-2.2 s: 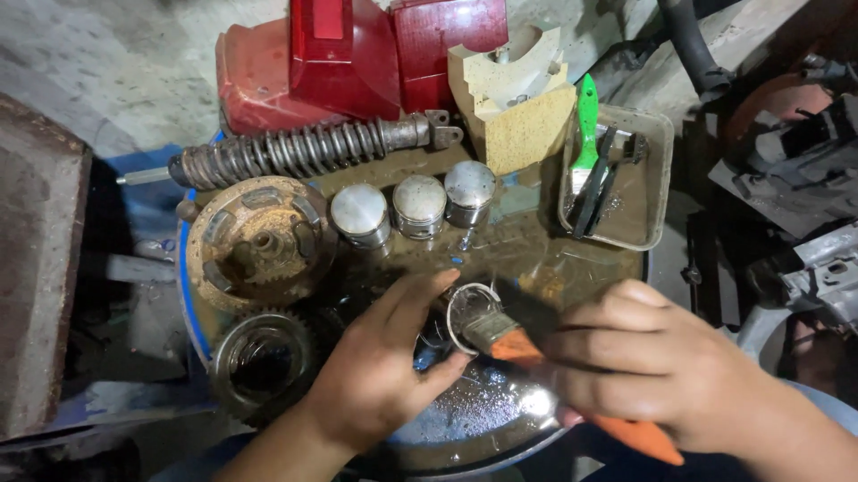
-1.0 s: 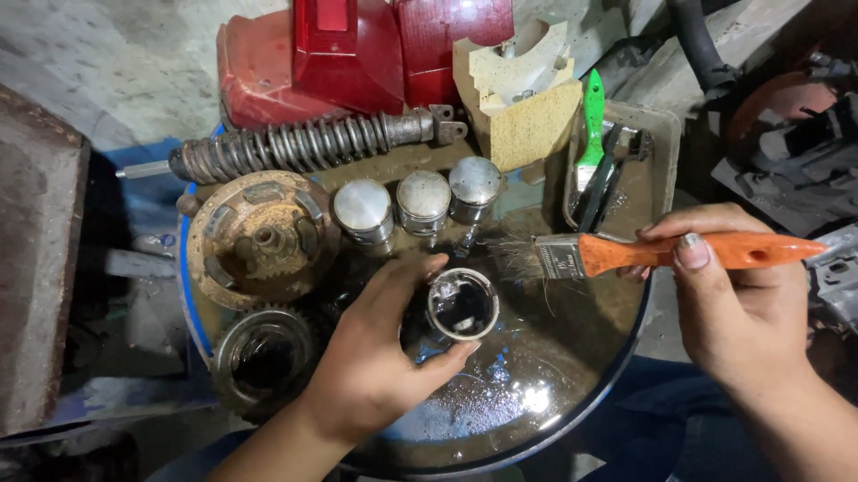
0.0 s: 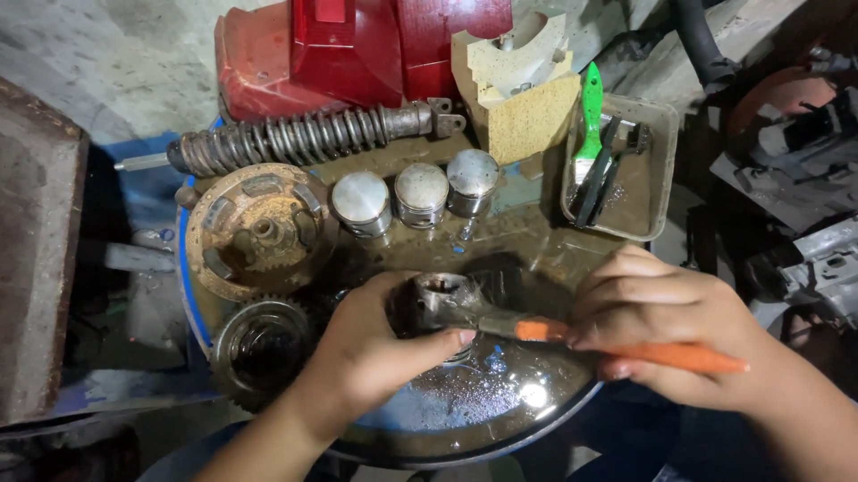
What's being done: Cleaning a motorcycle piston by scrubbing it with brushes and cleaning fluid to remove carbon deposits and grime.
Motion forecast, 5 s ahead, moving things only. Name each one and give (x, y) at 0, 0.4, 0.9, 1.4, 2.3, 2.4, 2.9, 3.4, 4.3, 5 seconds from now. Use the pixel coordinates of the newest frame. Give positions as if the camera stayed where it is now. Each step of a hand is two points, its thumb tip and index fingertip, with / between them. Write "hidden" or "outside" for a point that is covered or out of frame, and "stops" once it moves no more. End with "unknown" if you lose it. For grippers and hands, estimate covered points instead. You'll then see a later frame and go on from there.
silver metal piston: (444, 312) (434, 299) (446, 291) (451, 297) (440, 289) (434, 291) (441, 294) (452, 287) (461, 294) (482, 287)
orange-handled paintbrush: (590, 337) (614, 282) (612, 244) (607, 248) (612, 260) (614, 273) (563, 292) (593, 267) (605, 260) (618, 233)
left hand: (468, 335)/(461, 291) (456, 311)/(438, 276) (459, 303)/(458, 258) (460, 313)/(459, 268) (470, 304)/(430, 315) (467, 308)/(437, 302) (466, 323)/(447, 264) (468, 310)/(438, 251) (478, 314)/(454, 251) (482, 321)/(473, 261)
right hand: (610, 379)/(571, 350) (636, 300)/(607, 271) (654, 235)/(631, 226) (639, 229)/(617, 234) (639, 252)/(617, 247) (643, 265)/(619, 257) (580, 287)/(567, 279) (604, 260)/(591, 257) (628, 243)/(610, 250) (651, 205)/(627, 229)

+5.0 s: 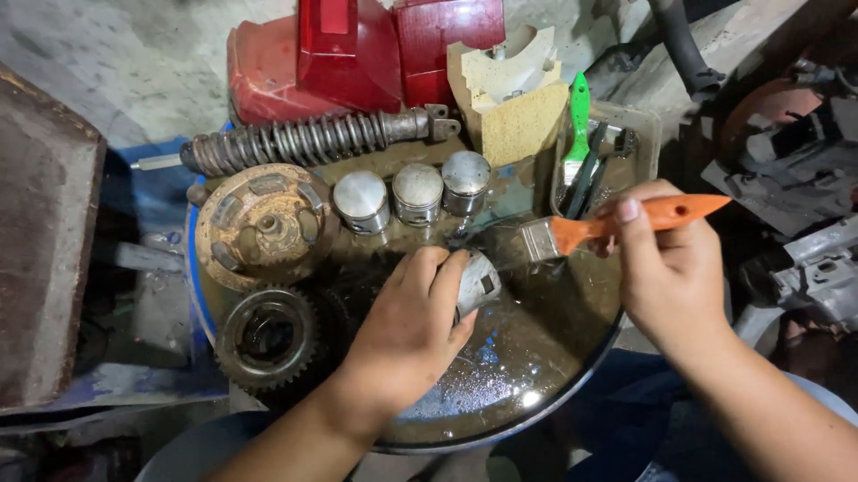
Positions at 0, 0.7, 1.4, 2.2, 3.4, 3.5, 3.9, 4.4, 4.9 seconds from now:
silver metal piston: (473, 281) (486, 287) (472, 281) (469, 280) (473, 291) (471, 290) (468, 285) (461, 285) (471, 310)
orange-handled paintbrush: (599, 228) (595, 237) (584, 267) (579, 297) (588, 320) (589, 311) (582, 349) (552, 390) (573, 336)
left hand: (473, 314)/(465, 256) (473, 317)/(478, 270) (475, 315)/(459, 264) (471, 331)/(452, 263) (474, 338)/(461, 274) (477, 330)/(455, 273) (461, 332)/(450, 267) (461, 324)/(443, 265) (479, 347)/(463, 282)
right hand: (628, 200)/(608, 224) (617, 206)/(600, 225) (609, 237)/(590, 257) (598, 287)/(582, 283) (590, 316)/(579, 317) (593, 307)/(584, 320) (578, 354)/(564, 343) (528, 425)/(540, 392) (555, 360)/(555, 339)

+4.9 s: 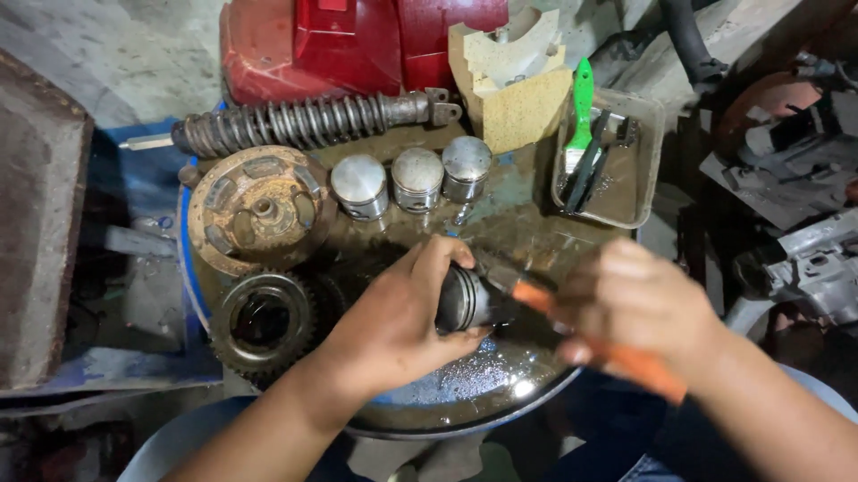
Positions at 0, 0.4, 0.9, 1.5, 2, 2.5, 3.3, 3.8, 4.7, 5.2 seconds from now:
silver metal piston: (472, 299) (462, 287) (476, 317) (437, 273) (446, 276) (459, 278) (459, 266) (447, 264) (444, 252) (440, 249)
orange-handled paintbrush: (576, 325) (593, 329) (658, 224) (682, 171) (675, 176) (588, 239) (569, 256) (591, 237) (603, 241) (604, 235)
left hand: (480, 335)/(465, 269) (464, 329)/(453, 268) (476, 359)/(464, 300) (451, 286)/(428, 258) (434, 264)/(445, 249) (441, 268)/(455, 245) (431, 260)/(443, 241) (423, 255)/(436, 239) (429, 249)/(433, 223) (409, 240)/(425, 219)
right hand: (558, 349)/(558, 328) (595, 356)/(563, 339) (654, 220)/(639, 220) (683, 150)/(685, 158) (716, 143)/(695, 149) (609, 218)/(588, 223) (587, 240)/(572, 241) (609, 222)/(594, 224) (623, 232)/(606, 233) (629, 229)/(613, 227)

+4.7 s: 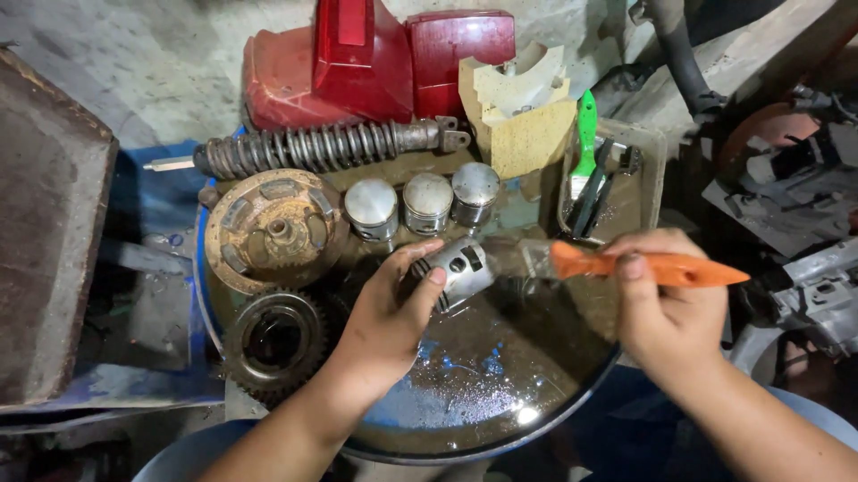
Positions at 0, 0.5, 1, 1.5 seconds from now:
silver metal piston: (453, 273) (449, 271) (435, 266) (438, 261)
orange-handled paintbrush: (610, 265) (611, 259) (610, 287) (587, 295)
left hand: (439, 270)/(442, 244) (419, 261)/(434, 240) (411, 260)/(426, 255) (427, 308)/(413, 255)
right hand: (630, 256)/(613, 257) (636, 253)/(620, 251) (609, 286)/(594, 275) (605, 305)/(581, 298)

